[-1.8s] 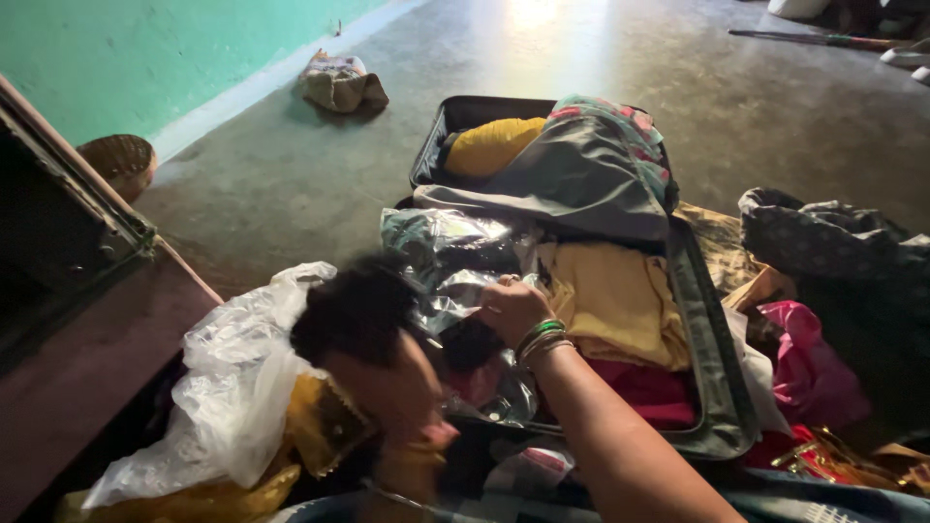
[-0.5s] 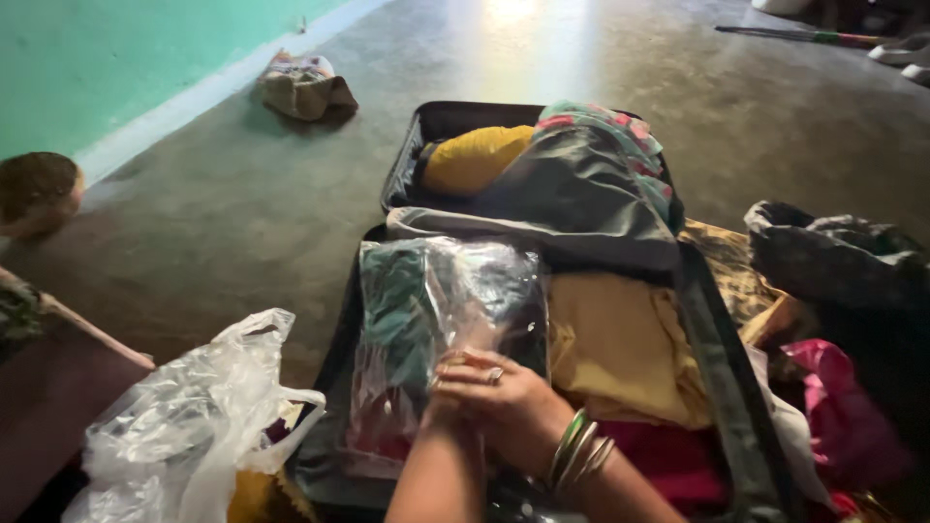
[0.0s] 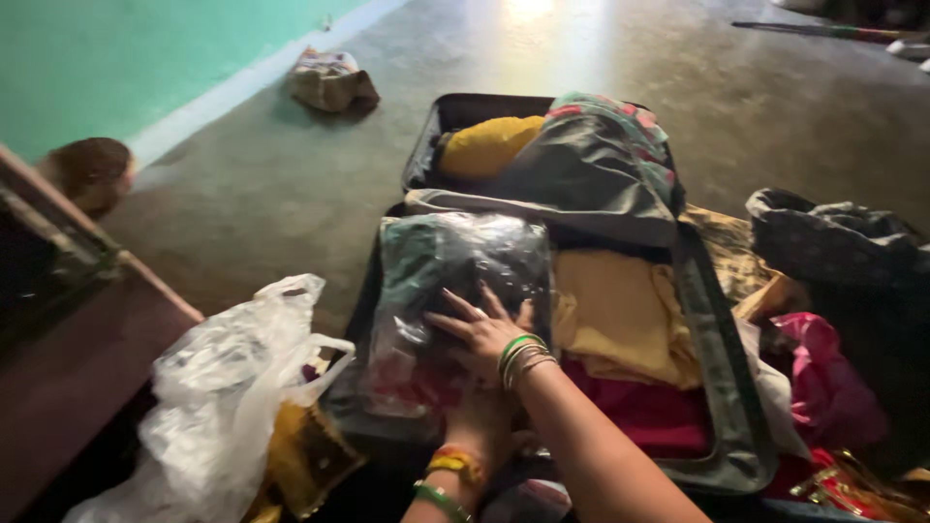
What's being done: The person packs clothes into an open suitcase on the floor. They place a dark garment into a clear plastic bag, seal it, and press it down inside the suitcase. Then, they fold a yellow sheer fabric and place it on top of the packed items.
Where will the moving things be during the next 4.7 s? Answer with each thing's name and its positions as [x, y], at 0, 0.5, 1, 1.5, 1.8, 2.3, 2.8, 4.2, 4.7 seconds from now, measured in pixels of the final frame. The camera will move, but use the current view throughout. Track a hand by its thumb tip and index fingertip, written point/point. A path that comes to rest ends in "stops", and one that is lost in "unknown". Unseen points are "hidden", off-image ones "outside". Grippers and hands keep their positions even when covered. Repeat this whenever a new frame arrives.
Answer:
dark garment: [491, 291] [479, 303] [492, 312] [483, 310] [486, 313] [497, 311] [501, 306] [503, 315] [504, 305]
left hand: [529, 441]/[515, 410] [508, 448]/[502, 446] [458, 441]/[459, 424] [507, 394]/[506, 391] [518, 422]/[515, 395] [504, 386]/[505, 376] [511, 398]/[507, 390] stops
right hand: [455, 353]/[438, 316] [488, 388]/[464, 342] [512, 384]/[487, 343] [505, 402]/[500, 342] [515, 394]/[503, 349] [519, 372]/[569, 346] [527, 368]/[523, 372] [522, 395]/[516, 389] [528, 378]/[522, 378]

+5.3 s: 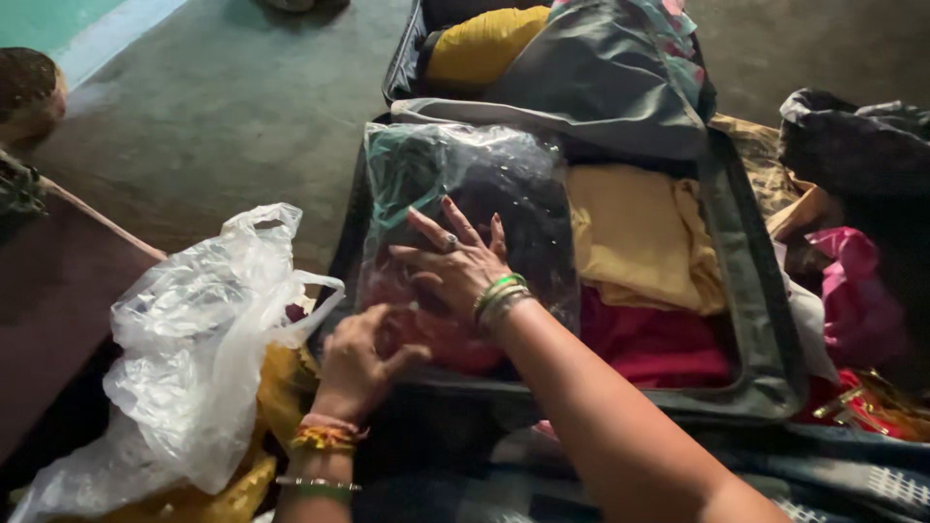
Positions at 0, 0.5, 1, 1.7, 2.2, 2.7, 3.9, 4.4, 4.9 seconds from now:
dark garment: [501, 225] [490, 206] [494, 201] [490, 199] [488, 197] [494, 194] [483, 239] [488, 228] [499, 227]
clear plastic clothes bag: [468, 232] [464, 221] [468, 216] [465, 211] [464, 213] [467, 209] [456, 245] [458, 237] [467, 236]
left hand: [432, 355]/[400, 305] [406, 316]/[406, 308] [394, 311]/[397, 299] [397, 306]/[392, 298] [392, 308]/[391, 299] [386, 278]/[364, 274] [461, 329]/[470, 305] [466, 318]/[472, 298] [467, 320]/[475, 298]
right hand: [428, 286]/[404, 251] [414, 298]/[394, 260] [414, 287]/[391, 260] [414, 298]/[391, 265] [415, 296]/[392, 268] [436, 289]/[395, 275] [497, 314]/[491, 307] [499, 299]/[494, 290] [496, 301]/[493, 296]

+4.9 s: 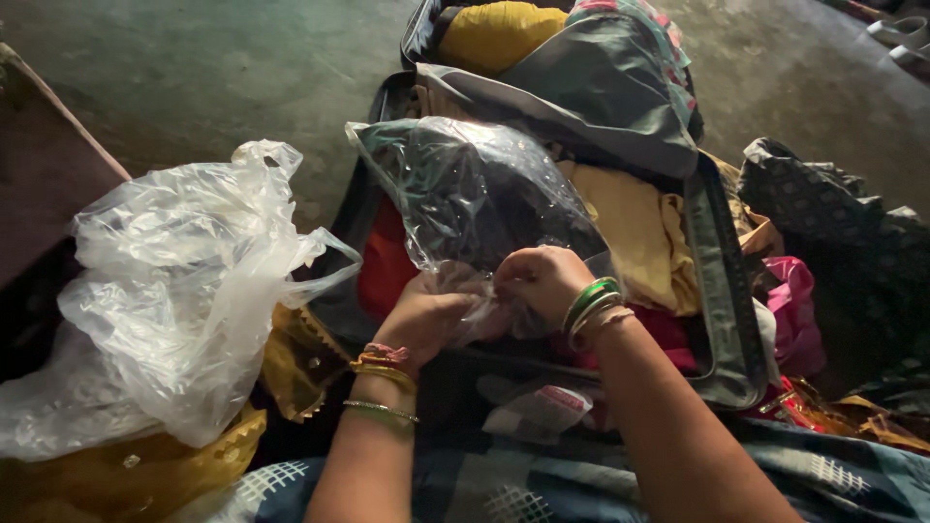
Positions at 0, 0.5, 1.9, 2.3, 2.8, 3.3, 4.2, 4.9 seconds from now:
dark garment: [516, 211] [513, 207] [564, 219] [531, 201] [517, 211] [513, 211] [511, 215] [517, 194]
clear plastic clothes bag: [482, 215] [486, 216] [607, 173] [586, 150] [548, 147] [532, 143] [527, 157] [536, 150]
left hand: [472, 299]/[480, 278] [472, 302]/[481, 285] [450, 271]/[424, 227] [476, 155]/[404, 105] [504, 143]/[466, 107] [510, 144]/[468, 117] [475, 107]/[416, 112] [507, 176]/[465, 138]
right hand: [504, 283]/[499, 278] [501, 292]/[500, 284] [723, 178]/[713, 171] [615, 141]/[667, 131] [512, 176]/[533, 129] [517, 176]/[529, 142] [518, 158]/[528, 144] [509, 190]/[545, 161]

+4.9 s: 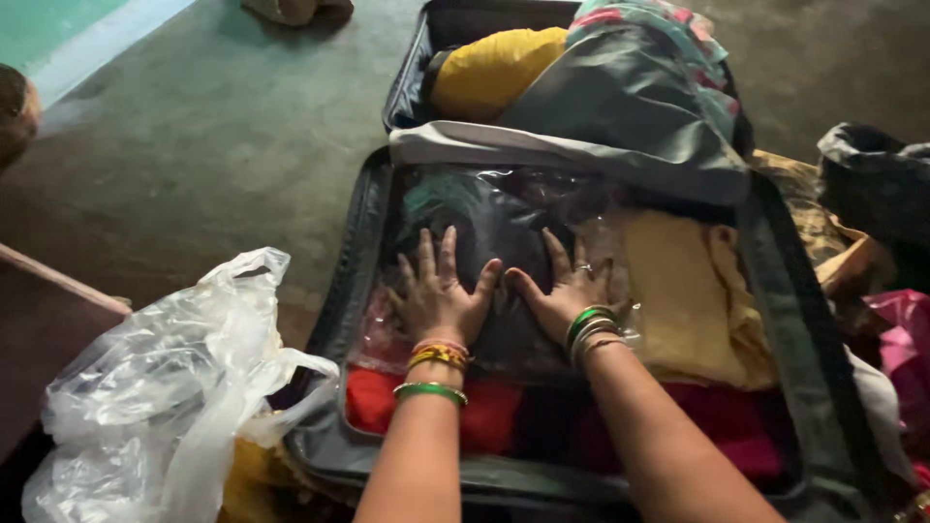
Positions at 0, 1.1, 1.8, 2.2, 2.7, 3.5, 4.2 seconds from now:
dark garment: [511, 283] [510, 312] hidden hidden hidden hidden hidden
white plastic carrier bag: [167, 400] outside hidden hidden hidden hidden hidden
yellow sheer fabric: [254, 479] [254, 479] [371, 360] [622, 362] [569, 370] [591, 406] [579, 419]
left hand: [500, 261]/[448, 222] outside [643, 334]/[592, 290] [364, 431]/[360, 420] [423, 414]/[407, 387] [547, 359]/[534, 357] [458, 345]/[457, 326]
right hand: [507, 272]/[550, 226] outside/[409, 418] [506, 362]/[521, 302] [751, 253]/[724, 242] [572, 412]/[563, 396] [590, 368]/[596, 356] [642, 334]/[669, 293]

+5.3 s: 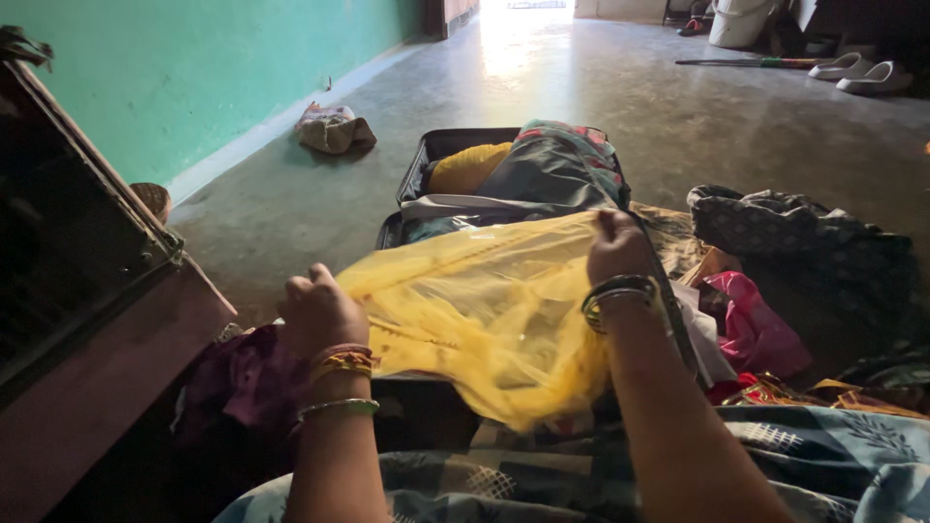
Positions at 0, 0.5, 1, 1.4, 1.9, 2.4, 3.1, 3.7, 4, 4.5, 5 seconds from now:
yellow sheer fabric: [487, 305] [492, 342] [483, 277] [509, 278] [500, 336] [488, 333] [513, 268] [477, 337] [474, 347] [488, 299] [479, 324]
left hand: [351, 291]/[328, 278] [440, 256]/[443, 243] [303, 264]/[283, 248] [276, 245]/[258, 243] [407, 312]/[396, 308] [471, 278]/[460, 256] [346, 245]/[340, 244] [462, 274]/[444, 259] [452, 301]/[466, 272] [407, 251]/[410, 249] [434, 273]/[443, 268]
right hand: [596, 214]/[597, 212] [458, 303]/[467, 262] [630, 200]/[631, 206] [752, 176]/[732, 178] [565, 289]/[555, 274] [485, 284]/[481, 275] [628, 209]/[622, 211] [467, 295]/[456, 274] [460, 311]/[457, 299] [509, 223]/[505, 220] [496, 263]/[487, 259]

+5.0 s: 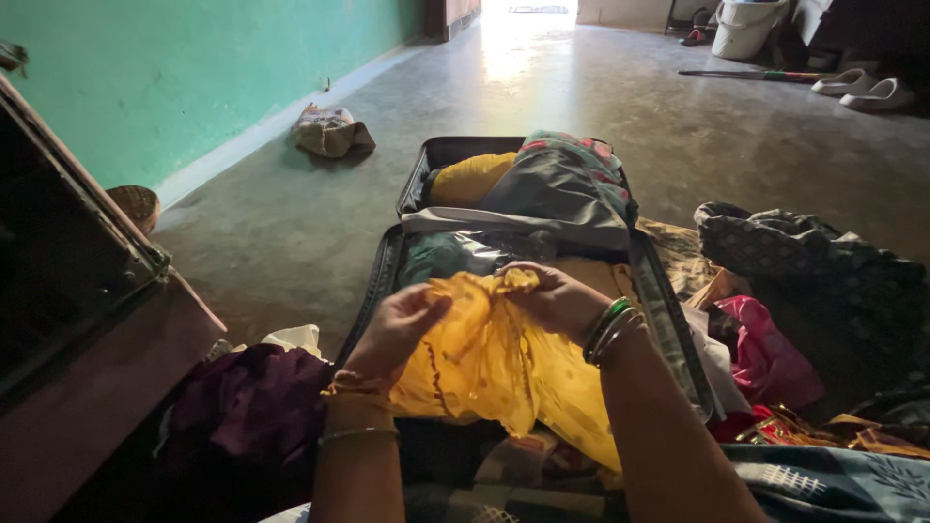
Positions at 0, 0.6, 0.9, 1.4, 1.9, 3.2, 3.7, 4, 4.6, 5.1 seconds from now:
yellow sheer fabric: [487, 356] [509, 348] [490, 332] [513, 365] [417, 291] [489, 347] [492, 350] [489, 346] [475, 330] [364, 242]
left hand: [439, 299]/[448, 293] [467, 273]/[464, 269] [414, 260]/[402, 244] [475, 284]/[479, 273] [317, 184]/[278, 169] [455, 298]/[458, 291] [466, 302]/[463, 300] [471, 303]/[474, 299] [446, 287]/[444, 282] [442, 155]/[403, 123]
right hand: [507, 292]/[496, 285] [517, 297]/[510, 251] [526, 283]/[529, 278] [504, 294]/[517, 294] [539, 315]/[544, 315] [535, 320]/[526, 318] [538, 321]/[525, 313] [529, 327]/[527, 314] [533, 311]/[540, 305] [462, 334]/[478, 336]

